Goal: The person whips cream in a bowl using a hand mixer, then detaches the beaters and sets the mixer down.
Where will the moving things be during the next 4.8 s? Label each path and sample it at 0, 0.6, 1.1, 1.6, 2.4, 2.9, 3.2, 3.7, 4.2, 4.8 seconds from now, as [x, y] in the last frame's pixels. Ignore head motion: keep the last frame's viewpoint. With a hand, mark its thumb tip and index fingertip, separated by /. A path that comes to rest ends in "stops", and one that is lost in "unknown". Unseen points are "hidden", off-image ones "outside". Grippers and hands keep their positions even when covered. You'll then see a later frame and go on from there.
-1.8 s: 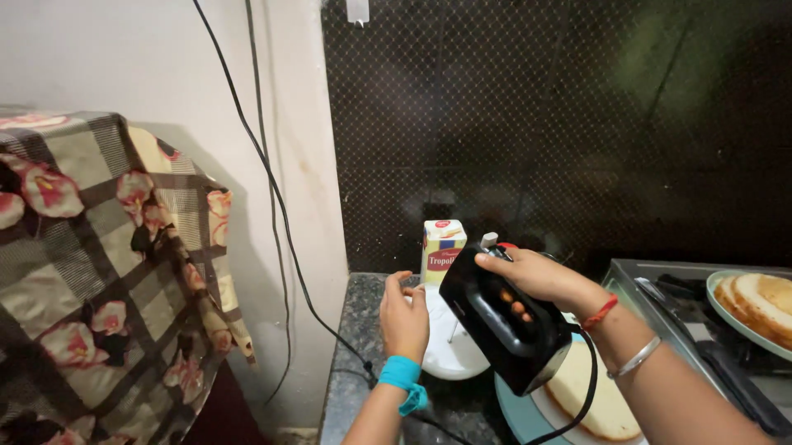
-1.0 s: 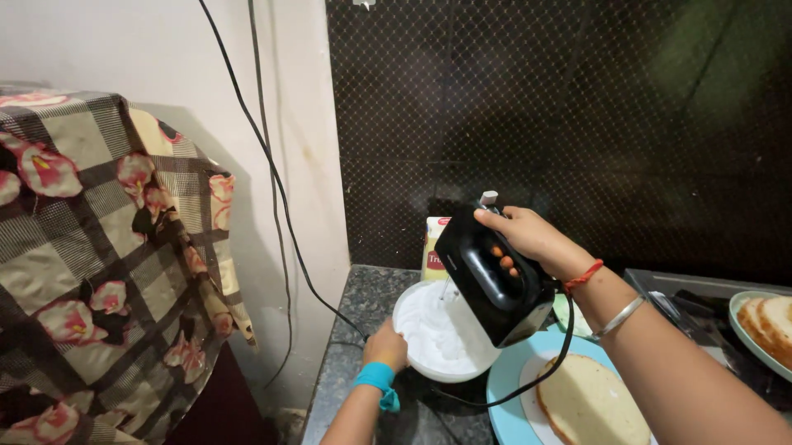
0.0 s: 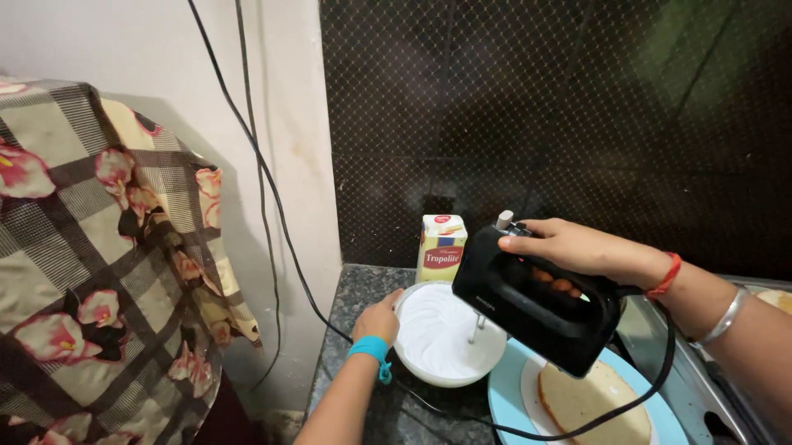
black electric hand mixer: [535, 299] [501, 278] [495, 296] [544, 297] [515, 309] [506, 314] [516, 320] [550, 316] [540, 291] [496, 272]
left hand: [386, 309]/[399, 288] [390, 310]/[401, 289] [387, 309]/[401, 288] [388, 311]/[400, 287] [387, 311]/[401, 286] [389, 312]/[401, 287] [389, 310]/[399, 286] [389, 309]/[399, 287] [391, 327]/[398, 310] [384, 313]/[390, 297]
right hand: [499, 240]/[503, 250] [482, 222]/[480, 231] [477, 238]/[466, 248] [517, 240]/[507, 244] [495, 270]/[499, 268] [487, 272]/[493, 277] [497, 283]/[501, 283] [518, 278]/[524, 274] [509, 247]/[529, 256] [471, 230]/[490, 237]

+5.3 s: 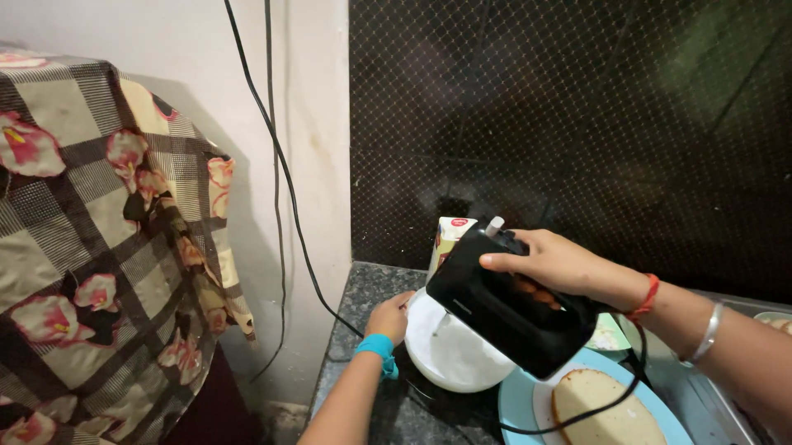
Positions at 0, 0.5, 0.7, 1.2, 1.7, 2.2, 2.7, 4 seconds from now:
black electric hand mixer: [510, 300] [566, 317] [561, 311] [539, 313] [553, 333] [557, 339] [557, 345] [559, 346]
left hand: [403, 306]/[412, 293] [399, 312]/[413, 289] [400, 312]/[413, 289] [402, 313]/[414, 290] [408, 307]/[406, 290] [414, 306]/[404, 293] stops
right hand: [477, 258]/[480, 254] [529, 271]/[548, 277] [529, 264]/[549, 272] [526, 272]/[537, 279] [534, 289]/[543, 292] [558, 274]/[551, 288] [557, 281]/[569, 261] [562, 291]/[565, 262]

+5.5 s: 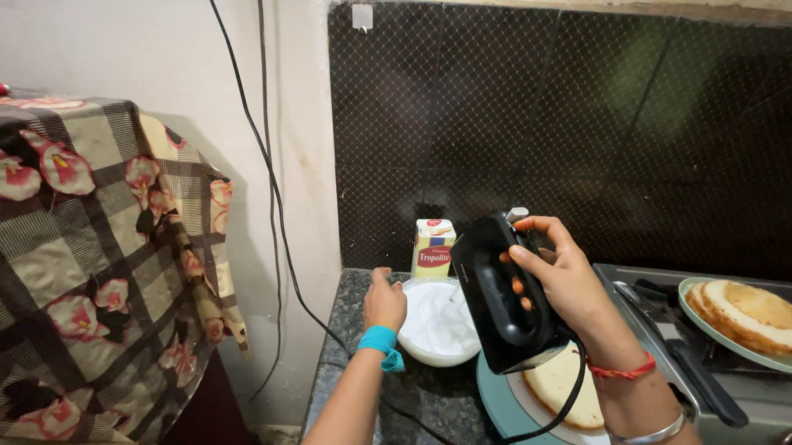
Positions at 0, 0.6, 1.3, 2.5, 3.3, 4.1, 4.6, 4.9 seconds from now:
black electric hand mixer: [507, 294] [520, 302] [533, 316] [537, 310] [550, 313] [506, 305] [455, 283] [435, 270]
left hand: [397, 283]/[386, 270] [429, 280]/[418, 283] [474, 252]/[516, 270] [506, 257]/[516, 271] [519, 244]/[527, 272] [481, 247]/[493, 258] [434, 221]/[446, 224] [421, 213]/[426, 228]
right hand: [515, 251]/[517, 228] [531, 268]/[570, 224] [553, 294]/[590, 238] [544, 329]/[548, 321] [557, 336]/[558, 328] [509, 327]/[512, 318] [456, 302]/[460, 282] [437, 293]/[439, 276]

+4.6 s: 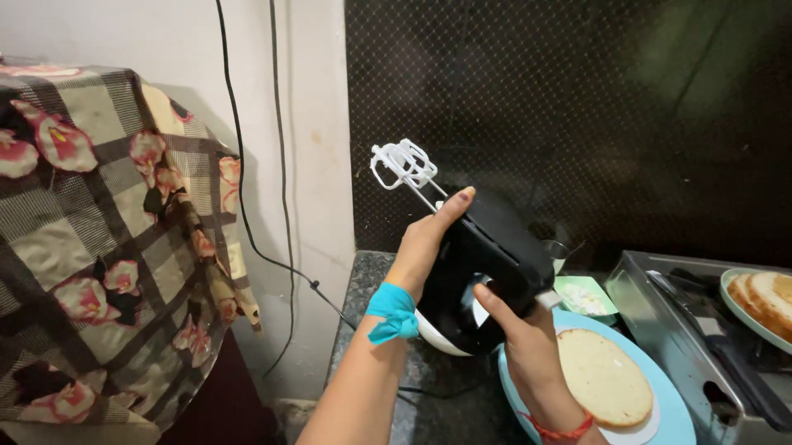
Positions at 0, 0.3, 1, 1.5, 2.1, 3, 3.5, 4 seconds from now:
black electric hand mixer: [483, 269] [460, 255] [446, 243] [463, 249] [469, 249] [469, 252] [439, 232] [412, 208]
left hand: [462, 200]/[474, 204] [446, 191]/[450, 208] [437, 190]/[433, 201] [449, 193]/[452, 206] [493, 233]/[420, 222] [468, 228]/[419, 212] [418, 187]/[429, 200] [411, 202]/[402, 185]
right hand: [484, 291]/[488, 268] [462, 279]/[463, 261] [443, 279]/[444, 263] [464, 272]/[471, 247] [468, 289]/[480, 259] [466, 280]/[479, 249] [450, 258]/[452, 238] [426, 235]/[427, 215]

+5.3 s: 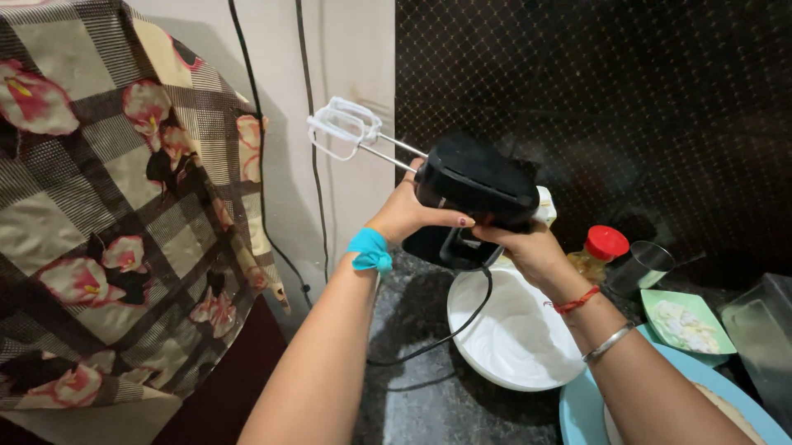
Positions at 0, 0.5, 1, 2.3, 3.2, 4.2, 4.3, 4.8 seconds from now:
black electric hand mixer: [473, 198] [462, 199] [460, 204] [457, 207] [456, 188] [496, 226] [503, 232] [495, 249]
glass bowl of whipped cream: [517, 324] [521, 325] [520, 326] [503, 370] [503, 378] stops
left hand: [466, 222]/[446, 159] [457, 223]/[435, 163] [457, 229]/[431, 167] [454, 228]/[430, 172] [448, 209]/[430, 155] [492, 246]/[468, 185] [496, 256]/[472, 193] [486, 276]/[464, 217]
right hand: [480, 232]/[487, 217] [544, 260]/[544, 258] [526, 262]/[534, 277] [517, 298]/[525, 299] [470, 311]/[467, 306] [543, 279]/[523, 283] [544, 287]/[531, 293] [530, 296]/[523, 302]

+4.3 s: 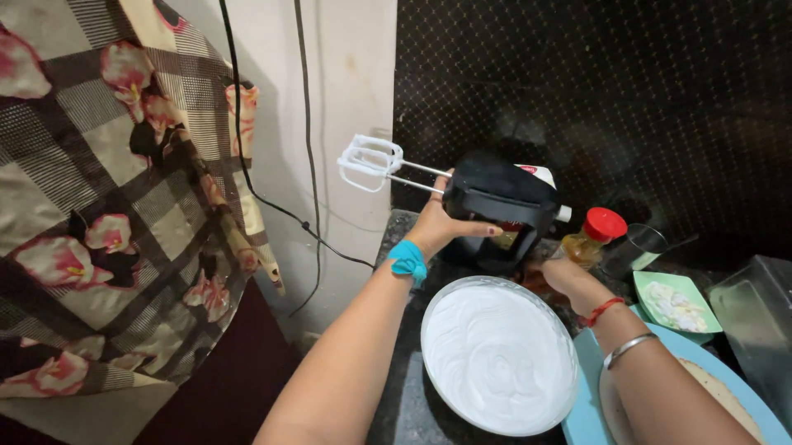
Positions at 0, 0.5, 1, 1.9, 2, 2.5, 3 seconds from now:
black electric hand mixer: [499, 210] [490, 227] [494, 236] [516, 239] [518, 240] [515, 238] [515, 244]
left hand: [492, 235]/[467, 169] [481, 255]/[458, 194] [483, 268]/[468, 207] [494, 276]/[476, 231] [495, 273]/[474, 235] [496, 276]/[470, 240] [495, 283]/[473, 241]
right hand: [538, 266]/[525, 272] [524, 275]/[516, 281] [514, 298]/[517, 308] [531, 275]/[530, 266] [534, 276]/[533, 266] [537, 278]/[549, 277] [539, 289]/[550, 290]

